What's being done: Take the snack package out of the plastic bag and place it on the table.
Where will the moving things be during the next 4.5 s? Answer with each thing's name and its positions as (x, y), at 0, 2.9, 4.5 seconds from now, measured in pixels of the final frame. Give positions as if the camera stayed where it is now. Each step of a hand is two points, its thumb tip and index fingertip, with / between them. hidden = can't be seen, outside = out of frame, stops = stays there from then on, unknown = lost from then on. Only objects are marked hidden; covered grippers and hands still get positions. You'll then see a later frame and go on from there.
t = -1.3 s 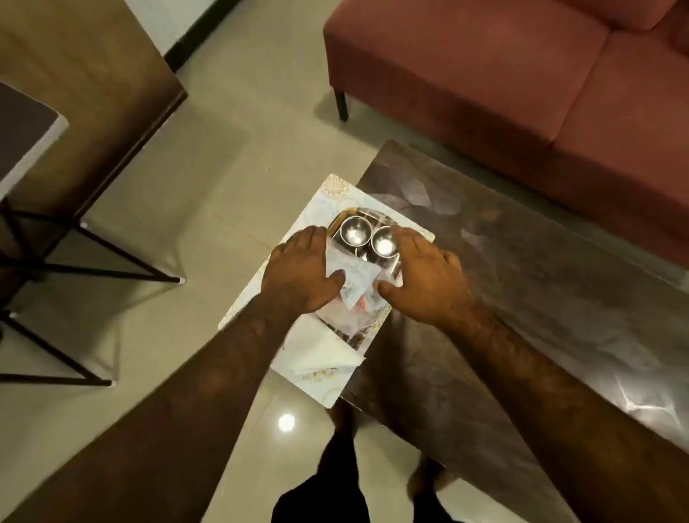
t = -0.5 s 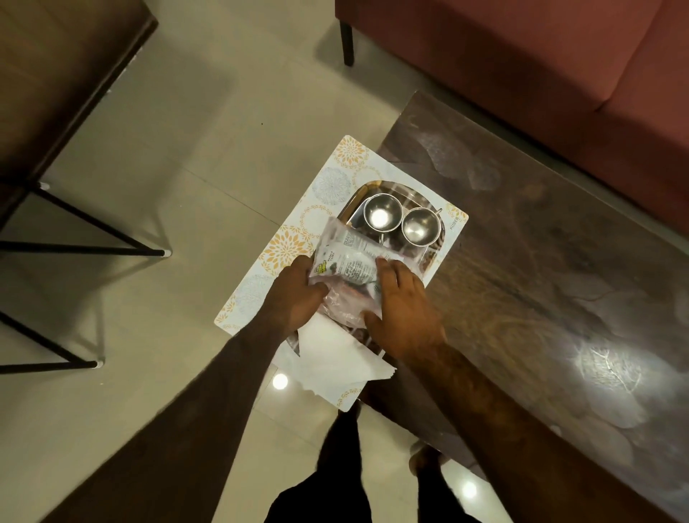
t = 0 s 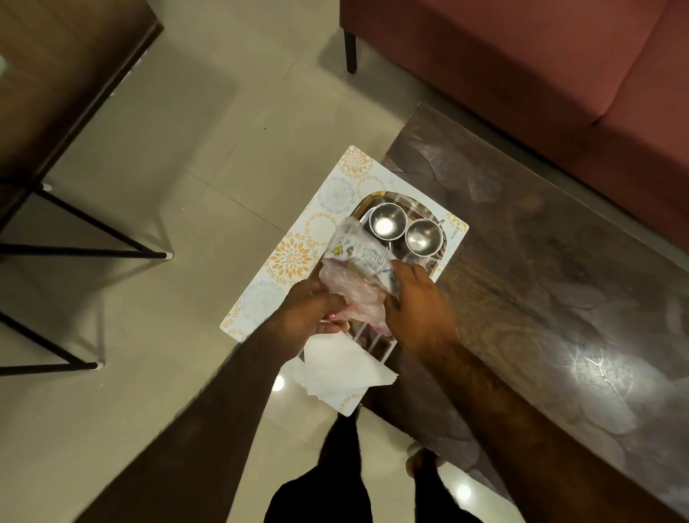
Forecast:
clear plastic zip bag with red seal: (356, 275) (425, 278) (396, 292)
left hand: (347, 301)/(348, 290) (378, 264)/(373, 238) (352, 284)/(367, 229)
right hand: (385, 294)/(393, 257) (373, 309)/(376, 286) (363, 298)/(371, 273)

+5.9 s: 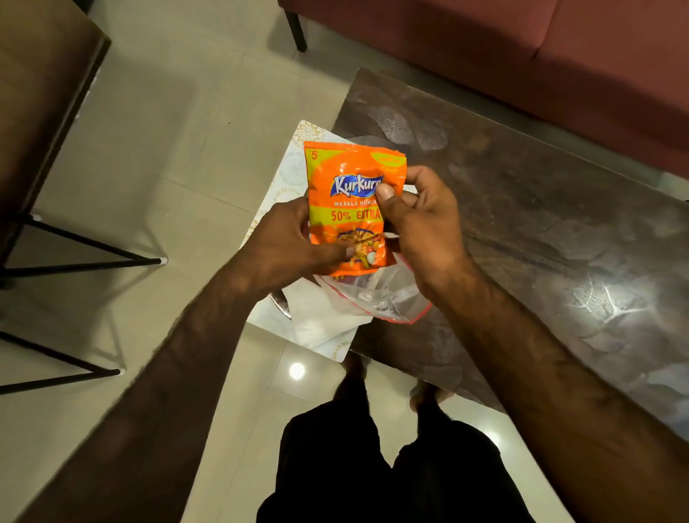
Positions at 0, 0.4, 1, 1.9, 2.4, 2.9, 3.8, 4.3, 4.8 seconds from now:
clear plastic zip bag with red seal: (377, 291) (366, 250) (347, 238) (359, 247) (362, 240) (360, 234) (337, 237) (327, 237) (333, 239)
orange Kurkure snack packet: (351, 208) (440, 194) (432, 248) (422, 252) stops
pink Tedhe Medhe snack packet: (329, 243) (344, 244) (343, 241) (347, 242) (330, 239) (316, 237) (474, 232) (417, 304) (400, 296)
left hand: (359, 243)/(351, 210) (338, 263)/(335, 208) (289, 258)/(308, 191) (323, 272)/(321, 196) (315, 269)/(322, 194) (315, 260)/(313, 187) (298, 255)/(290, 184) (277, 252)/(278, 180) (279, 251)/(292, 180)
right hand: (384, 184)/(381, 181) (468, 177)/(465, 170) (451, 253)/(448, 239) (440, 243)/(403, 227) unknown

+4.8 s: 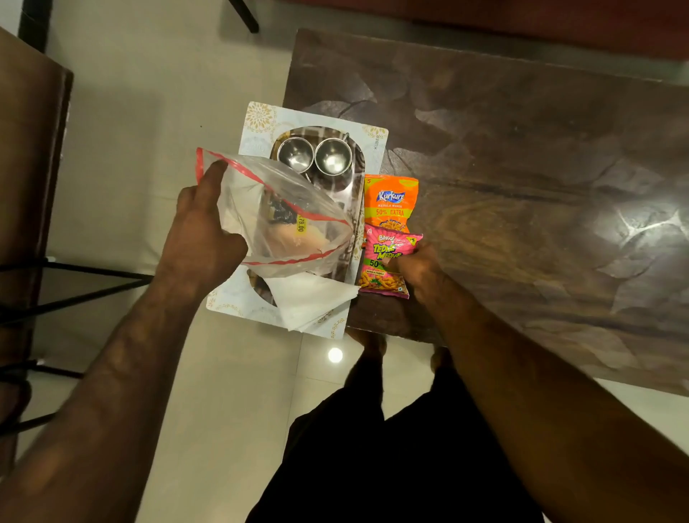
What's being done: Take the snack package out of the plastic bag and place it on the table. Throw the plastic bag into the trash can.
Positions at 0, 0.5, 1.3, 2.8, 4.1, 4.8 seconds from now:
clear plastic zip bag with red seal: (283, 216) (286, 211) (315, 211) outside outside outside
left hand: (229, 239)/(222, 163) (228, 235)/(230, 145) (341, 206)/(349, 181) outside outside outside
right hand: (380, 264)/(392, 251) (357, 276)/(383, 206) (347, 254)/(326, 217) outside outside outside

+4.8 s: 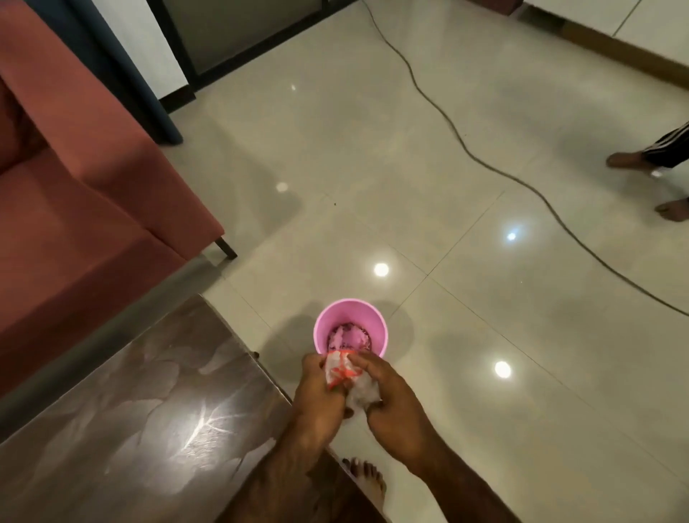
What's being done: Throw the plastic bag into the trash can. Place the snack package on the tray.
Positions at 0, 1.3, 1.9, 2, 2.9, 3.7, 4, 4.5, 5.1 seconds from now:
clear plastic zip bag with red seal: (348, 375) (348, 339) (313, 370) (313, 370) hidden hidden hidden hidden hidden
left hand: (347, 376)/(337, 359) (342, 359)/(340, 336) (274, 412)/(261, 359) (238, 440)/(217, 379) outside outside outside outside outside
right hand: (362, 410)/(349, 362) (357, 358)/(361, 329) (312, 405)/(307, 351) (272, 426)/(273, 363) outside outside outside outside outside

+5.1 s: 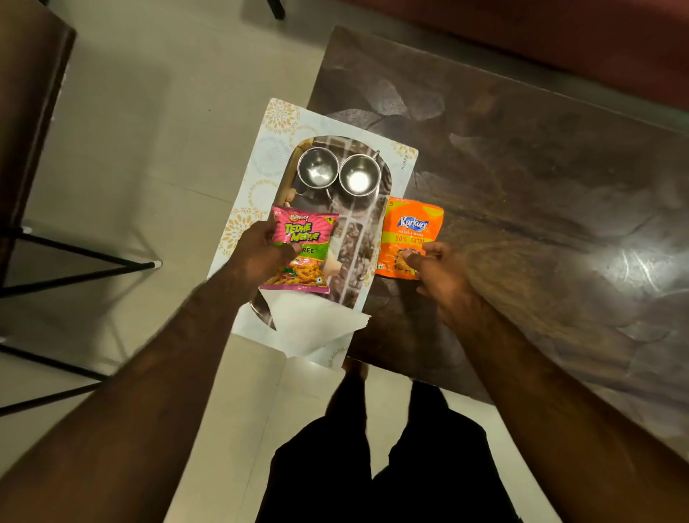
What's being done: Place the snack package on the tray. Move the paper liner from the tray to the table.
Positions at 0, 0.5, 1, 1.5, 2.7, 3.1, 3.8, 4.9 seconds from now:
orange Kurkure snack packet: (408, 238) (409, 235) (391, 254) (359, 252) (356, 252) (350, 253) (336, 262) (339, 259)
pink Tedhe Medhe snack packet: (300, 249) (305, 245) (299, 240) (295, 241) (294, 246) (290, 255) (274, 264) (282, 259)
steel serving tray: (323, 235) (323, 235) (323, 235) (323, 235) (320, 242) (313, 240) (300, 246) (306, 247)
white floral-patterned liner mat: (310, 232) (310, 232) (310, 232) (310, 232) (310, 232) (310, 232) (309, 216) (475, 266)
white folded tissue: (309, 321) (309, 321) (309, 321) (309, 321) (315, 326) (311, 332) (296, 340) (300, 332)
small steel cup: (318, 168) (318, 168) (318, 168) (318, 168) (313, 168) (301, 163) (282, 173) (297, 176)
small steel cup: (360, 175) (360, 175) (360, 175) (360, 175) (356, 171) (347, 165) (329, 174) (339, 179)
left hand: (300, 247)/(292, 235) (298, 242)/(289, 223) (291, 238)/(284, 225) (253, 225)/(258, 224) (267, 229)/(282, 244) (268, 238)/(277, 236) (254, 233)/(262, 238) (264, 226)/(267, 235)
right hand: (402, 251)/(418, 247) (392, 235)/(414, 229) (373, 259)/(379, 249) (381, 240)/(377, 237) (338, 255)/(340, 243) (329, 257)/(333, 244) (361, 229)/(382, 231) (532, 282)/(543, 264)

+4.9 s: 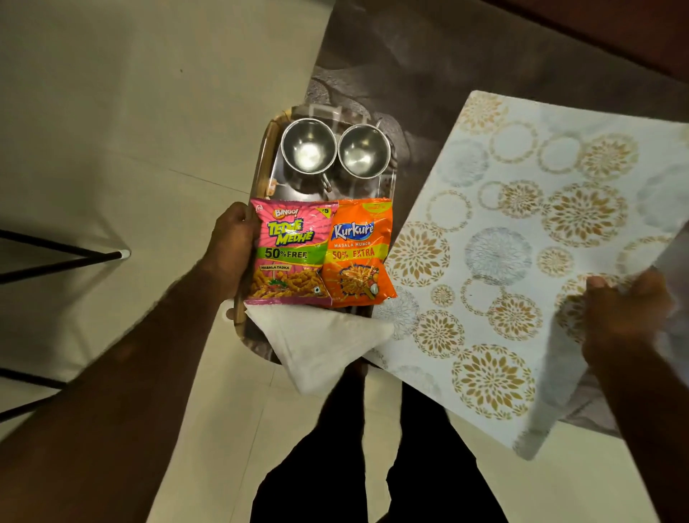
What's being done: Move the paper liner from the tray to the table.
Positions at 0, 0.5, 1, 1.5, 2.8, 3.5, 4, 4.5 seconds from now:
orange Kurkure snack packet: (356, 251) (364, 251) (373, 250) stops
pink Tedhe Medhe snack packet: (290, 252) (301, 243) (316, 231) stops
steel serving tray: (318, 237) (324, 228) (331, 218) stops
white floral-patterned liner mat: (517, 259) (550, 259) (584, 260) (614, 261) (633, 264) (626, 256) (630, 264) (642, 258)
white folded tissue: (315, 342) (322, 331) (329, 319) stops
small steel cup: (309, 146) (323, 141) (340, 135) stops
small steel cup: (364, 151) (377, 147) (394, 143) stops

